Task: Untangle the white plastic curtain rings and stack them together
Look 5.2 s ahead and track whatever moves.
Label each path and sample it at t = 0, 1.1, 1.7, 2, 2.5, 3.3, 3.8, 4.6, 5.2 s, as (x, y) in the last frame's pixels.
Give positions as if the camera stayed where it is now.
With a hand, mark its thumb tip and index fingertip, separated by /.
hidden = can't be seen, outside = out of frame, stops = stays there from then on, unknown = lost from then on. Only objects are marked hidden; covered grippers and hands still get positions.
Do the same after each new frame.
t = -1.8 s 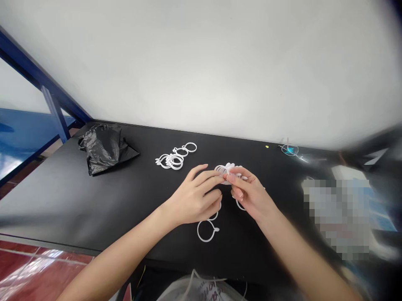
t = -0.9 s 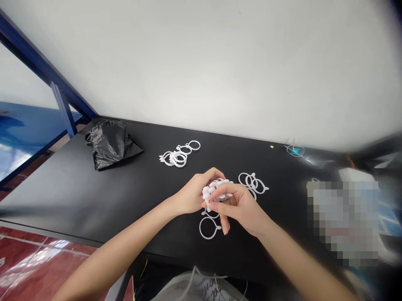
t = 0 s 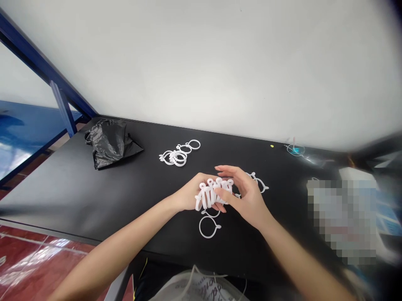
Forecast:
left hand: (232, 210)/(230, 196) (226, 208)/(228, 198) (228, 200)/(228, 193) (226, 224)/(232, 205) (229, 211)/(227, 204) (218, 195)/(224, 189) (215, 195)/(219, 194) (213, 194)/(217, 193) (217, 199)/(213, 195)
right hand: (216, 189)/(218, 170) (202, 189)/(200, 178) (211, 202)/(218, 174) (208, 207)/(207, 185) (208, 212)/(207, 185) (207, 202)/(209, 197) (217, 186)/(210, 199) (214, 195)/(218, 199) (216, 196)/(217, 206)

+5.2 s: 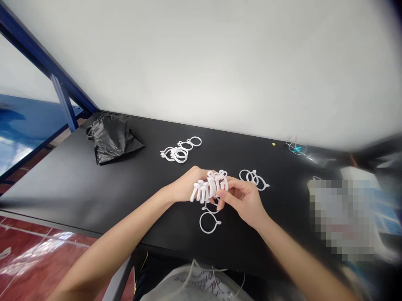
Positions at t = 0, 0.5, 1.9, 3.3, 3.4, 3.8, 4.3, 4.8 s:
large bunch of white curtain rings: (209, 186) (216, 186) (217, 189) (230, 179) (230, 180) (232, 182) (238, 182) (234, 182)
left hand: (218, 196)/(214, 192) (213, 189)/(214, 188) (202, 184)/(203, 191) (217, 178)/(212, 187) (216, 178)/(209, 188) (212, 185)/(209, 192) (219, 178)/(208, 189) (223, 188)/(229, 174)
right hand: (218, 192)/(219, 203) (212, 192)/(214, 197) (215, 191)/(219, 206) (220, 186)/(222, 194) (218, 189)/(222, 196) (219, 186)/(220, 202) (225, 184)/(227, 203) (216, 194)/(216, 193)

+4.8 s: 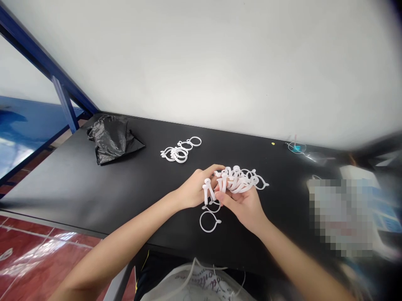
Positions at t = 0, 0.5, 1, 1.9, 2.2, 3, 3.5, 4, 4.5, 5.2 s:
large bunch of white curtain rings: (234, 181) (226, 185) (235, 178) (240, 176) (225, 185) (234, 177) (247, 163) (178, 135) (178, 153) (178, 157)
left hand: (223, 187)/(228, 174) (215, 191)/(227, 172) (218, 177)/(211, 186) (216, 172)/(214, 174) (210, 185)/(217, 169) (215, 176)/(208, 183) (219, 176)/(214, 175) (143, 130)/(148, 127) (177, 133)/(180, 140) (175, 135)/(177, 137)
right hand: (215, 193)/(216, 192) (208, 199)/(213, 195) (221, 181)/(221, 191) (225, 178)/(223, 189) (207, 199)/(210, 196) (222, 181)/(220, 190) (237, 168)/(231, 171) (179, 148)/(187, 151) (182, 154)/(186, 153) (180, 169)/(187, 141)

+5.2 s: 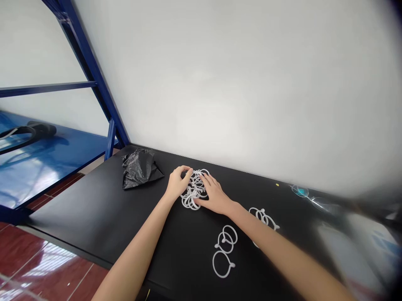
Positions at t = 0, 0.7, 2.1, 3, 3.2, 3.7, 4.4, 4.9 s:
small stack of white curtain rings: (225, 250) (225, 250) (226, 221) (219, 214) (219, 207) (221, 218) stops
left hand: (192, 170)/(192, 171) (224, 204)/(225, 197) (223, 217)/(227, 218) (222, 211)/(224, 197) (224, 201)/(223, 194) (232, 211)/(237, 209) (232, 211)/(238, 204) (235, 217)/(237, 212)
right hand: (193, 201)/(199, 175) (259, 209)/(262, 209) (252, 211)/(249, 204) (245, 208)/(243, 207) (237, 210)/(240, 208) (241, 205)/(239, 205) (240, 216)/(246, 212) (241, 216)/(243, 215)

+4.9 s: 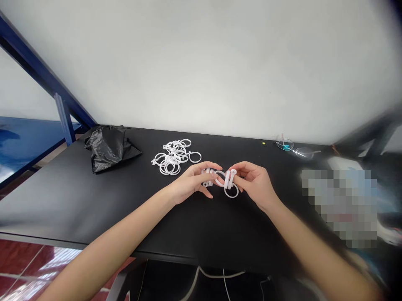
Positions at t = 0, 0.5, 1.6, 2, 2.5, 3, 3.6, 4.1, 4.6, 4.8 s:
white curtain ring: (231, 190) (231, 190) (231, 190) (231, 190) (231, 190) (226, 190) (240, 180) (227, 179) stops
left hand: (219, 175)/(223, 171) (220, 172)/(227, 170) (223, 178)/(228, 167) (220, 174)/(223, 166) (219, 174)/(226, 167) (213, 165)/(215, 155) (219, 172)/(222, 167) (218, 171)/(224, 169) (221, 172)/(223, 169) (224, 181)/(223, 170)
right hand: (227, 174)/(229, 173) (226, 174)/(224, 173) (222, 181)/(222, 173) (239, 163)/(242, 168) (227, 172)/(225, 173) (228, 184)/(228, 188) (239, 174)/(242, 178) (225, 173)/(226, 181) (231, 178)/(225, 166) (229, 174)/(225, 164)

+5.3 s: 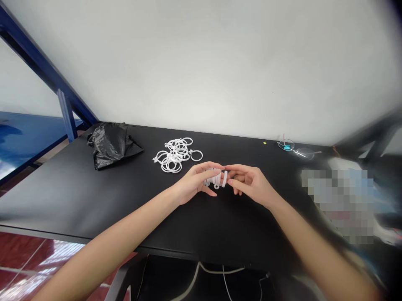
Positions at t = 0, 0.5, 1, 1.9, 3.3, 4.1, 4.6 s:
small stack of white curtain rings: (215, 178) (215, 177) (221, 185) (222, 184) (229, 190) (228, 183) (224, 187)
left hand: (222, 171)/(225, 170) (213, 158)/(228, 169) (208, 155)/(238, 180) (214, 163)/(239, 191) (246, 247)/(243, 214) (241, 212)/(247, 212) (247, 228)/(251, 223)
right hand: (227, 180)/(221, 170) (222, 186)/(223, 173) (215, 193)/(214, 171) (220, 193)/(215, 175) (218, 187)/(216, 180) (220, 185)/(216, 177) (216, 182)/(213, 176)

